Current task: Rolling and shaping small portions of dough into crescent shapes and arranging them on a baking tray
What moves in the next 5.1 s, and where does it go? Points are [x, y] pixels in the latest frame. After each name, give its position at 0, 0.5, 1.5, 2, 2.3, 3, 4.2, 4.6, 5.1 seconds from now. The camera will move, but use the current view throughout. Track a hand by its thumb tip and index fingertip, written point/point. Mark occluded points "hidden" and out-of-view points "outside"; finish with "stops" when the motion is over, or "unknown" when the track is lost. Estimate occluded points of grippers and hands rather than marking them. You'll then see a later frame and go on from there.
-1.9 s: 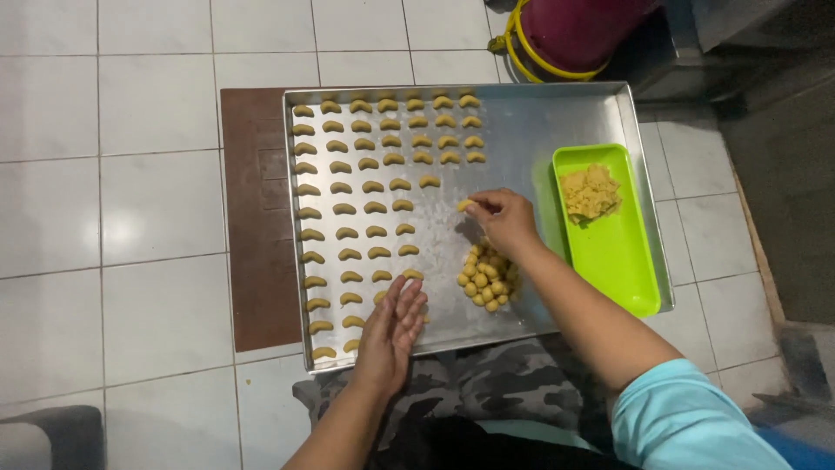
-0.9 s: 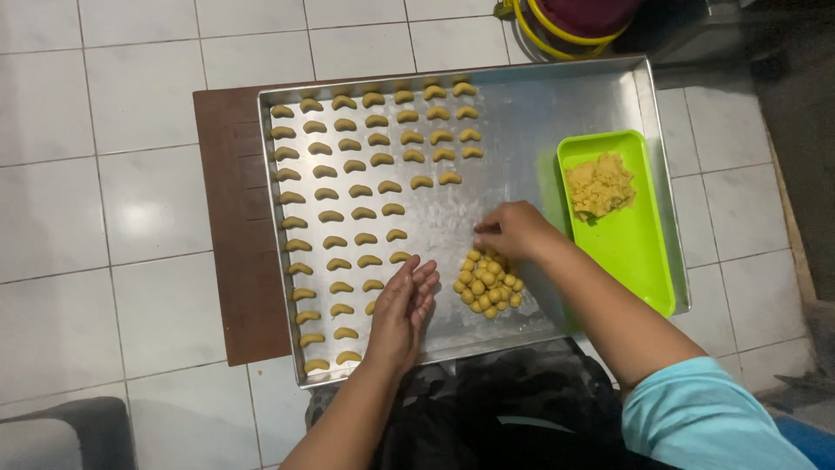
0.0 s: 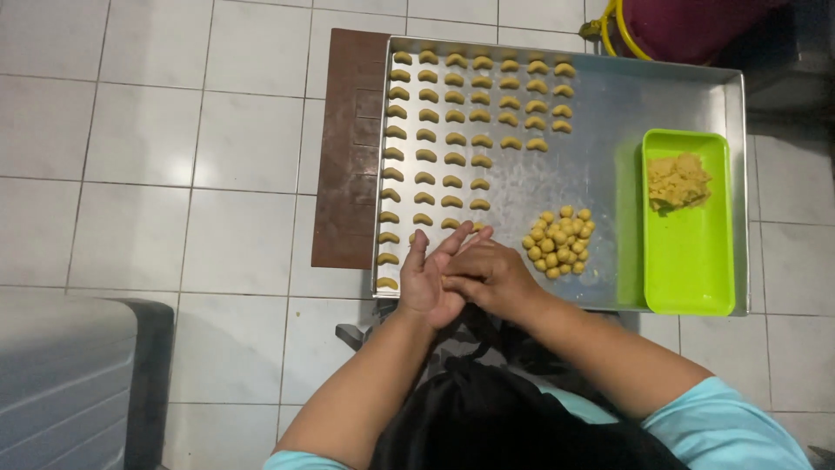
left hand: [415, 232]/[471, 223] [385, 228]/[451, 218] [401, 231]/[484, 217] [404, 241]/[487, 227] [395, 233]/[487, 224] [400, 235]/[471, 216] [414, 232]/[481, 234] [413, 231]/[463, 217] [433, 236]/[455, 219]
right hand: [441, 281]/[440, 273] [417, 328]/[404, 245] [464, 264]/[480, 193] [460, 244]/[490, 184] [444, 311]/[459, 222] [428, 325]/[446, 232] [457, 238]/[491, 173] [448, 286]/[452, 255] [456, 279]/[454, 268]

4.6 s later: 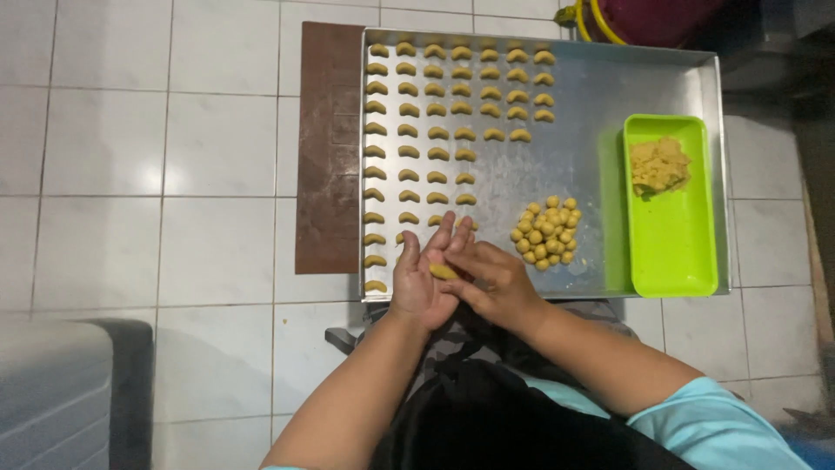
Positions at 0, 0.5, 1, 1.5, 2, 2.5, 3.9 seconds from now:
yellow dough piece: [444, 272] [454, 273] [472, 259] [550, 155] [537, 143] [546, 139] [546, 139]
left hand: [399, 232]/[450, 214] [421, 236]/[441, 217] [428, 245]/[441, 225] [481, 193]/[477, 183] [502, 181]/[495, 178] [491, 199]/[487, 191] [406, 234]/[477, 228]
right hand: [439, 286]/[441, 255] [447, 279]/[444, 268] [463, 265]/[458, 250] [544, 168]/[549, 156] [535, 155]/[534, 146] [537, 207]/[539, 204] [449, 234]/[449, 194]

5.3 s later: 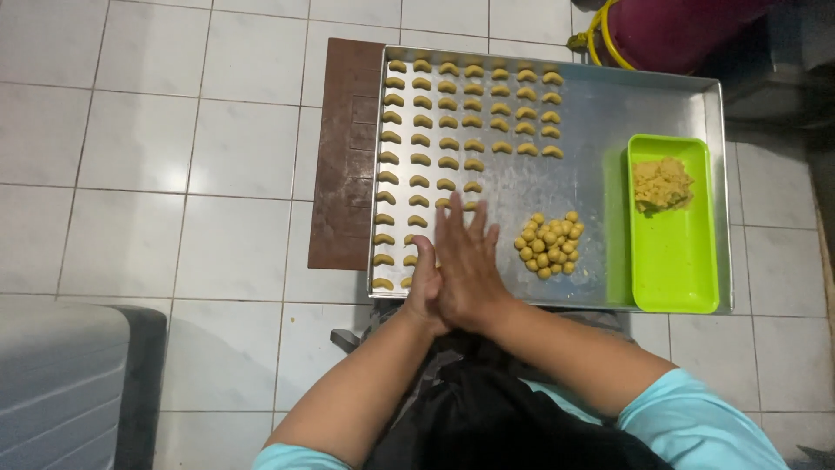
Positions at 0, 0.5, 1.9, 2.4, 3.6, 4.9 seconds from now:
left hand: [406, 212]/[480, 206] [409, 229]/[493, 236] [403, 226]/[481, 216] [411, 234]/[483, 237] [405, 220]/[481, 213] [450, 240]/[460, 231]
right hand: [414, 284]/[439, 209] [417, 320]/[423, 236] [456, 259]/[473, 201] [464, 252]/[489, 186] [440, 293]/[456, 219] [458, 280]/[454, 269]

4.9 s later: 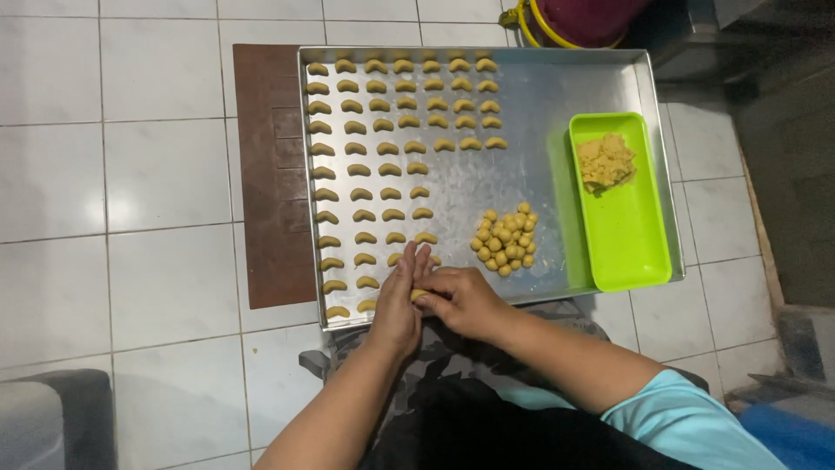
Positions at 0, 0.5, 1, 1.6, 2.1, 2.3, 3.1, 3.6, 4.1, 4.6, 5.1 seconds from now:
yellow dough piece: [419, 295] [440, 221] [441, 170] stops
left hand: [399, 257]/[411, 243] [381, 258]/[399, 243] [397, 262]/[408, 248] [407, 260]/[417, 243] [384, 249]/[427, 236] [357, 249]/[426, 249] [351, 253]/[447, 245] [344, 256]/[446, 234] [352, 259]/[451, 247] [359, 260]/[445, 264] [361, 256]/[450, 258]
right hand: [414, 298]/[408, 287] [445, 226]/[445, 216] [446, 174]/[447, 164] [483, 215]/[489, 206] [411, 306]/[412, 295] [429, 272]/[407, 242] [407, 340]/[419, 242] [417, 314]/[438, 221] [427, 296]/[442, 208] [424, 283]/[437, 201] [405, 289]/[428, 200]

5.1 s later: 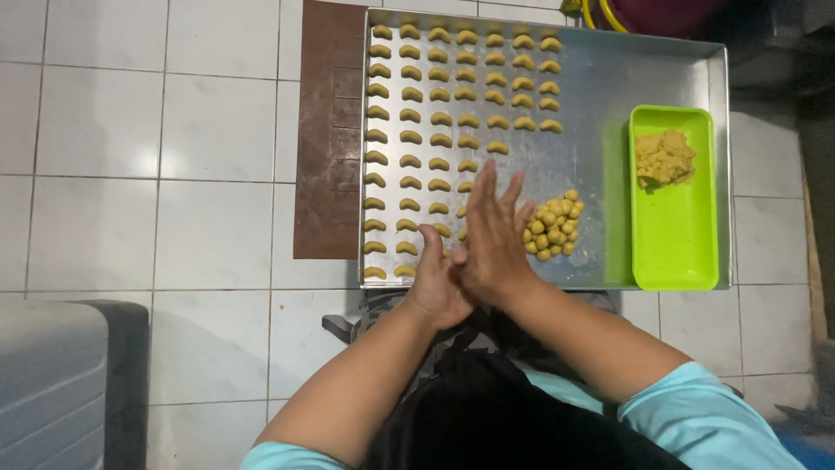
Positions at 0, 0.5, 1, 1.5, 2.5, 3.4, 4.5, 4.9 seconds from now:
left hand: [410, 219]/[497, 231] [412, 205]/[492, 202] [391, 217]/[478, 230] [396, 212]/[480, 232] [541, 287]/[567, 169] [568, 302]/[590, 169] [540, 192]/[577, 152] [511, 184]/[574, 189]
right hand: [448, 256]/[480, 173] [422, 292]/[446, 196] [471, 247]/[465, 169] [456, 247]/[475, 163] [535, 284]/[567, 178] [595, 251]/[618, 148] [590, 230]/[608, 152] [550, 244]/[567, 164]

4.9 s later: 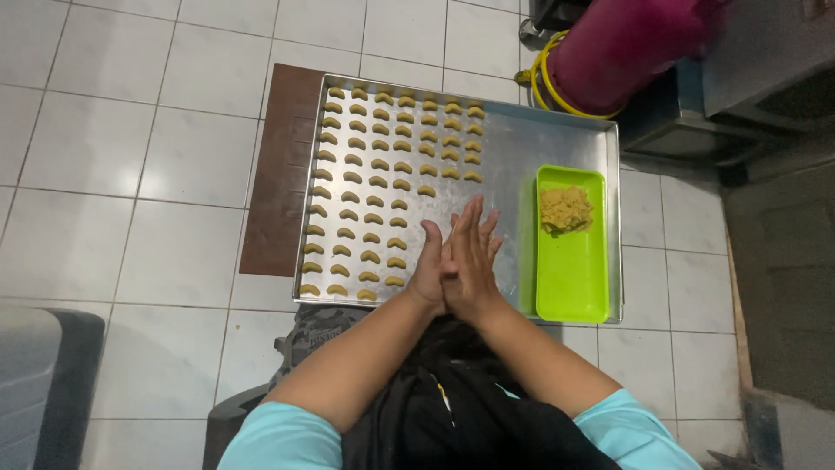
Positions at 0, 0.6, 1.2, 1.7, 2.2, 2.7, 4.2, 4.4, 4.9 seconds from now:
yellow dough piece: hidden [445, 251] [446, 251] [462, 196] [451, 194] stops
yellow dough piece: hidden hidden hidden hidden hidden [453, 247] hidden [452, 302] hidden
left hand: [421, 218]/[477, 226] [417, 219]/[459, 212] [438, 217]/[454, 219] [419, 205]/[421, 208] [428, 209]/[425, 211] [431, 216]/[430, 213] [427, 234]/[498, 246] [397, 231]/[477, 222] [391, 235]/[482, 236]
right hand: [444, 268]/[469, 206] [441, 267]/[452, 240] [445, 262]/[445, 253] [464, 205]/[469, 197] [456, 202]/[457, 195] [456, 236]/[461, 233] [439, 299]/[459, 210] [444, 328]/[455, 239] [447, 289]/[472, 227]

